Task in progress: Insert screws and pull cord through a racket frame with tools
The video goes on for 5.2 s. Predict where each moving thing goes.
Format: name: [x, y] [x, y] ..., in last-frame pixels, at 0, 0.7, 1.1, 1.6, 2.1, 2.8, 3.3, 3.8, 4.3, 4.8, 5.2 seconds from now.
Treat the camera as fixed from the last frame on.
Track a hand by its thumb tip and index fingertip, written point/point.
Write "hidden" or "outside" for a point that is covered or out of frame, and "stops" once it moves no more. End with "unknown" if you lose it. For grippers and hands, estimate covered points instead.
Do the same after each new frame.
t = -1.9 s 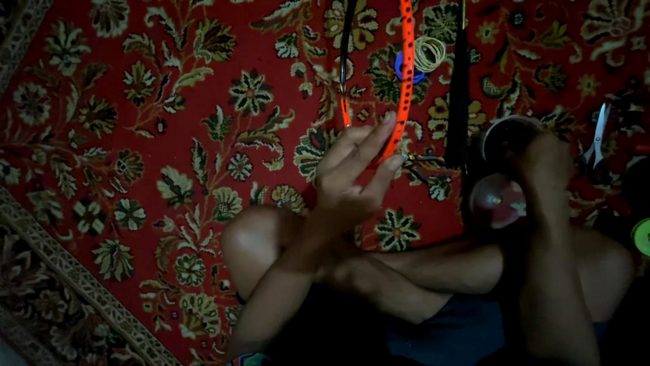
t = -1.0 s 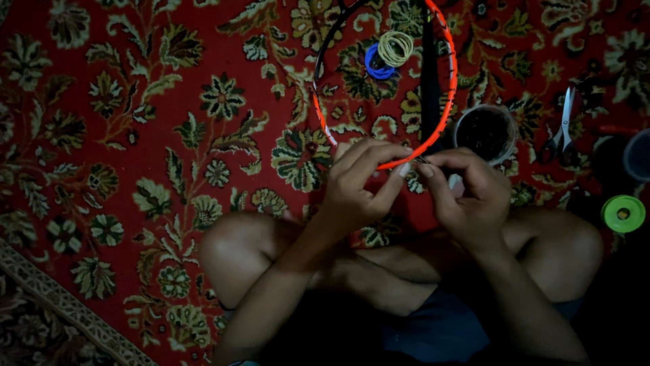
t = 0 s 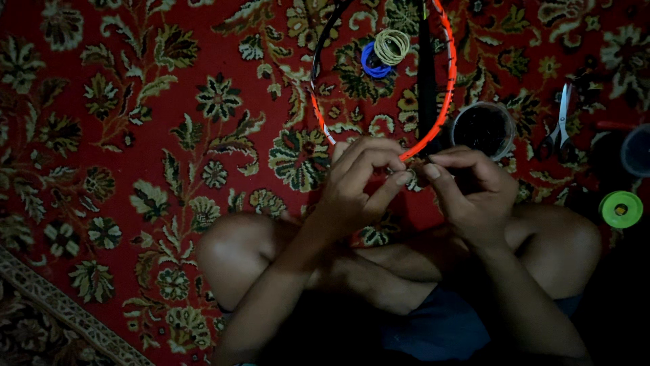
orange and black racket frame: [383, 71] [389, 75] [382, 75] [379, 76] [376, 80] [379, 85] [381, 86] [365, 91] [375, 80] [383, 83] [379, 84]
left hand: [407, 172]/[401, 167] [412, 174]/[408, 173] [408, 176]/[402, 171] [403, 178]/[394, 171] [402, 168]/[406, 160] [404, 171]/[413, 157] [405, 172]/[416, 157] [399, 171]/[399, 167] [399, 166]/[401, 155] [403, 166]/[411, 155] [409, 173]/[402, 168]
right hand: [432, 164]/[431, 160] [424, 161]/[431, 157] [437, 156]/[445, 151] [449, 154]/[451, 147] [439, 173]/[431, 164] [422, 176]/[455, 160] [422, 173]/[450, 166] [460, 178]/[485, 177] [416, 179]/[459, 167] [418, 170]/[454, 160] [464, 115]/[480, 115]

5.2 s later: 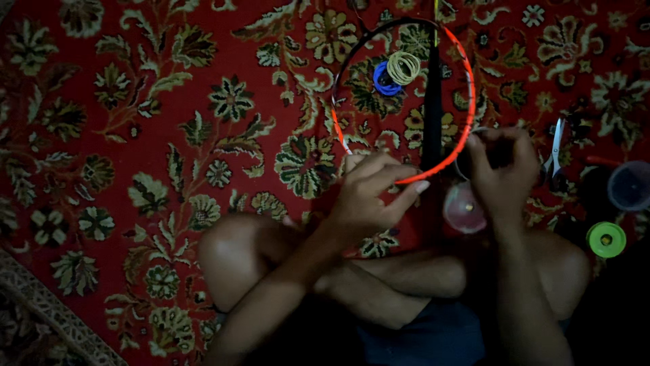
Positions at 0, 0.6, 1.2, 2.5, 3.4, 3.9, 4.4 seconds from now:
orange and black racket frame: [403, 99] [403, 106] [402, 90] [411, 87] [413, 87] [402, 91] [413, 91]
small black grommet: hidden hidden [478, 148] [432, 180] [429, 182] hidden hidden
left hand: [424, 184]/[418, 178] [425, 188]/[417, 184] [425, 182]/[413, 168] [415, 182]/[426, 170] [414, 182]/[427, 169] [416, 183]/[416, 174] [405, 183]/[428, 169]
right hand: [474, 136]/[488, 138] [477, 158]/[478, 151] [482, 154]/[480, 150] [433, 185]/[442, 181] [431, 187]/[432, 186] [445, 181]/[449, 185] [429, 190]/[436, 191]

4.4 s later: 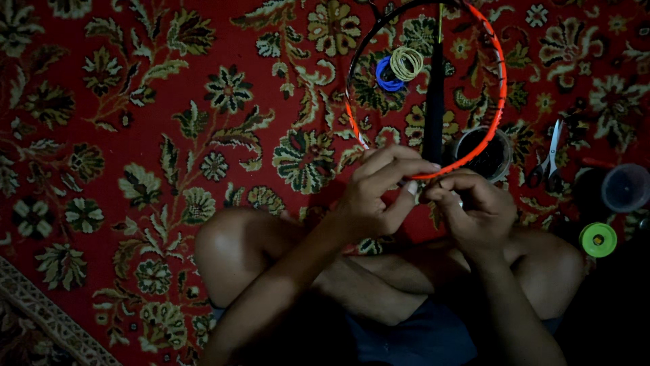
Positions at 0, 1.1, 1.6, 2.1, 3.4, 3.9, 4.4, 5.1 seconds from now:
orange and black racket frame: [426, 85] [418, 84] [423, 78] [433, 78] [388, 82] [365, 61] [415, 95] [423, 103]
small black grommet: hidden hidden hidden hidden hidden hidden [485, 150] [436, 183]
left hand: [412, 179]/[438, 165] [423, 178]/[428, 168] [429, 168]/[435, 155] [421, 172]/[442, 160] [382, 140]/[410, 141] [376, 140]/[352, 93] [418, 181]/[421, 143] [423, 191]/[440, 150]
right hand: [433, 187]/[441, 189] [436, 185]/[443, 182] [446, 180]/[443, 173] [431, 185]/[460, 176] [489, 140]/[494, 129] [491, 159]/[481, 152] [492, 154]/[485, 153] [445, 183]/[441, 181]

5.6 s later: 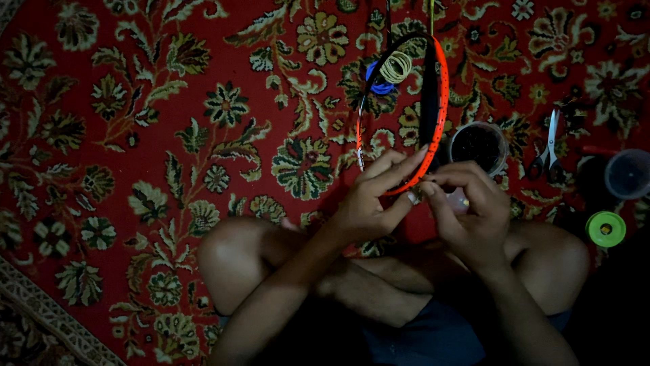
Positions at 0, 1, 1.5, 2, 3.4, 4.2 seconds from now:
orange and black racket frame: [401, 110] [394, 113] [393, 115] [350, 90] [415, 123] [405, 122]
left hand: [413, 191]/[426, 152] [408, 179]/[417, 150] [405, 187]/[421, 161] [334, 149]/[329, 126] [406, 188]/[426, 164] [399, 182]/[409, 169]
right hand: [427, 181]/[429, 178] [417, 187]/[420, 178] [412, 183]/[422, 173] [474, 157]/[486, 160] [431, 199]/[450, 171] [471, 142]/[481, 134]

